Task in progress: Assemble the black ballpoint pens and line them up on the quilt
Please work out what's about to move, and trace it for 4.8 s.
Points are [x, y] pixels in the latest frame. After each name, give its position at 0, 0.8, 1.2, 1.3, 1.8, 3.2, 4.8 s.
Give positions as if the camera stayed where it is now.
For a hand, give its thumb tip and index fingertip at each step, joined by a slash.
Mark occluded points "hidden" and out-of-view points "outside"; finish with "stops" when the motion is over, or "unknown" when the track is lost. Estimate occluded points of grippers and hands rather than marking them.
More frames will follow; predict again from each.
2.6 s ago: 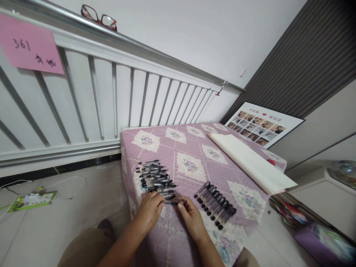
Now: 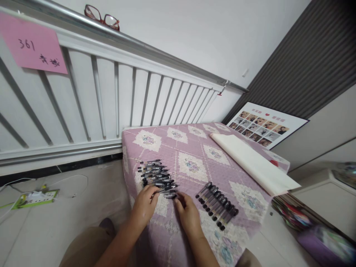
black ballpoint pen with clear barrel: [161, 191] [162, 192] [164, 197] [165, 198] [169, 201] [179, 205] [197, 190]
black pen cap: [172, 196] [182, 195] [183, 198] [182, 199] [179, 202] [188, 204] [203, 186]
left hand: [157, 193]/[161, 191] [156, 195]/[160, 194] [158, 198]/[162, 197] [159, 199]/[163, 199] [162, 202]/[166, 203] [167, 207]/[169, 204] [189, 194]/[188, 192]
right hand: [176, 199]/[176, 193] [185, 200]/[184, 198] [189, 200]/[186, 198] [187, 200]/[185, 198] [181, 203]/[181, 200] [187, 203]/[183, 198] unknown

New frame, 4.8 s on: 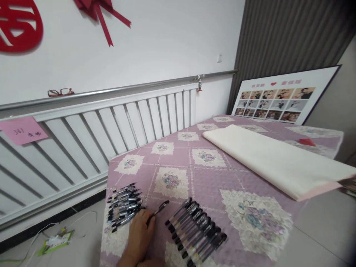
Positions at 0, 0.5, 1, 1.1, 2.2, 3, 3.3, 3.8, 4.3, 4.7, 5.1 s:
black ballpoint pen with clear barrel: [157, 211] [171, 205] [177, 204] [177, 204] [176, 207] stops
black pen cap: [164, 205] [177, 199] [183, 199] stops
black ballpoint pen with clear barrel: hidden hidden hidden hidden hidden [134, 227] [134, 242] [135, 239] [136, 237] stops
black ballpoint pen with clear barrel: hidden hidden hidden hidden hidden [134, 224] [134, 238] [134, 236] stops
left hand: [152, 217]/[155, 215] [168, 208]/[172, 205] [173, 206]/[176, 205] [173, 206]/[177, 205] [161, 212]/[164, 209] [127, 235]/[132, 226] [125, 250]/[131, 241] [127, 238]/[130, 237] [127, 223]/[130, 222] [133, 237]/[137, 235] [135, 251]/[142, 241]

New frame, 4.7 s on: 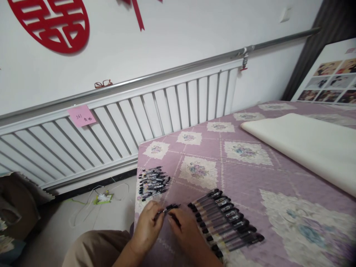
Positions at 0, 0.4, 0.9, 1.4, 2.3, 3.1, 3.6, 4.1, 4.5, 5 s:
black ballpoint pen with clear barrel: [167, 210] [167, 210] [167, 212] [161, 219] [161, 229] stops
black ballpoint pen with clear barrel: [166, 208] [166, 208] [162, 205] [157, 205] stops
left hand: [161, 211]/[165, 212] [163, 223]/[170, 217] [161, 217]/[164, 213] [155, 224]/[158, 223] [155, 232]/[157, 235] stops
right hand: [171, 219]/[166, 216] [170, 219]/[167, 221] [179, 203]/[179, 205] [180, 204]/[181, 205] [178, 226]/[174, 226] [182, 223]/[177, 222] [178, 226]/[174, 229] [177, 228]/[173, 228] [174, 228]/[173, 230] [174, 229]/[172, 228]

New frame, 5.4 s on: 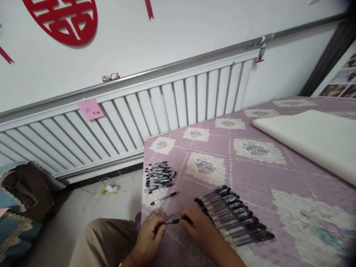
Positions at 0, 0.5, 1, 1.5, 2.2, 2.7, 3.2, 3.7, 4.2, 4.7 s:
black ballpoint pen with clear barrel: [170, 222] [170, 222] [168, 221] [164, 217] [168, 221] [168, 221] [168, 221] [168, 221] [168, 221] [171, 222]
black pen cap: hidden hidden hidden hidden hidden hidden hidden [163, 189] [184, 204] [189, 203]
left hand: [164, 224]/[165, 228] [164, 224]/[165, 228] [164, 224]/[166, 228] [162, 221]/[165, 216] [155, 187]/[157, 185] [157, 188]/[158, 188] [158, 188]/[159, 186] [160, 191]/[162, 190] [173, 212]/[176, 205] [164, 220]/[168, 219]
right hand: [181, 221]/[182, 223] [181, 219]/[182, 223] [181, 219]/[182, 223] [182, 213]/[180, 216] [183, 214]/[181, 217] [183, 216]/[181, 219] [183, 216]/[181, 219] [184, 212]/[180, 209] [188, 205]/[185, 203] [193, 203]/[190, 199]

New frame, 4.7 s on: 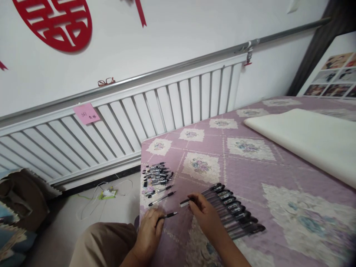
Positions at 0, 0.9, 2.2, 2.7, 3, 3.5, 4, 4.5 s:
black ballpoint pen with clear barrel: [165, 217] [164, 213] [209, 191] [215, 188] [212, 190] [212, 190] [204, 193] [204, 193]
black pen cap: [185, 201] [174, 213] [218, 187] [218, 186] [218, 187] [218, 187] [216, 187] hidden
left hand: [162, 219]/[166, 218] [161, 219]/[165, 220] [199, 196]/[204, 195] [211, 196]/[214, 195] [205, 192]/[208, 188] [207, 193]/[215, 190] [189, 197]/[194, 192] [162, 205]/[166, 198]
right hand: [189, 201]/[186, 197] [178, 215]/[173, 213] [232, 182]/[228, 179] [238, 185]/[232, 181] [230, 186]/[223, 181] [224, 188]/[218, 180] [223, 183]/[219, 178] [212, 185]/[208, 180]

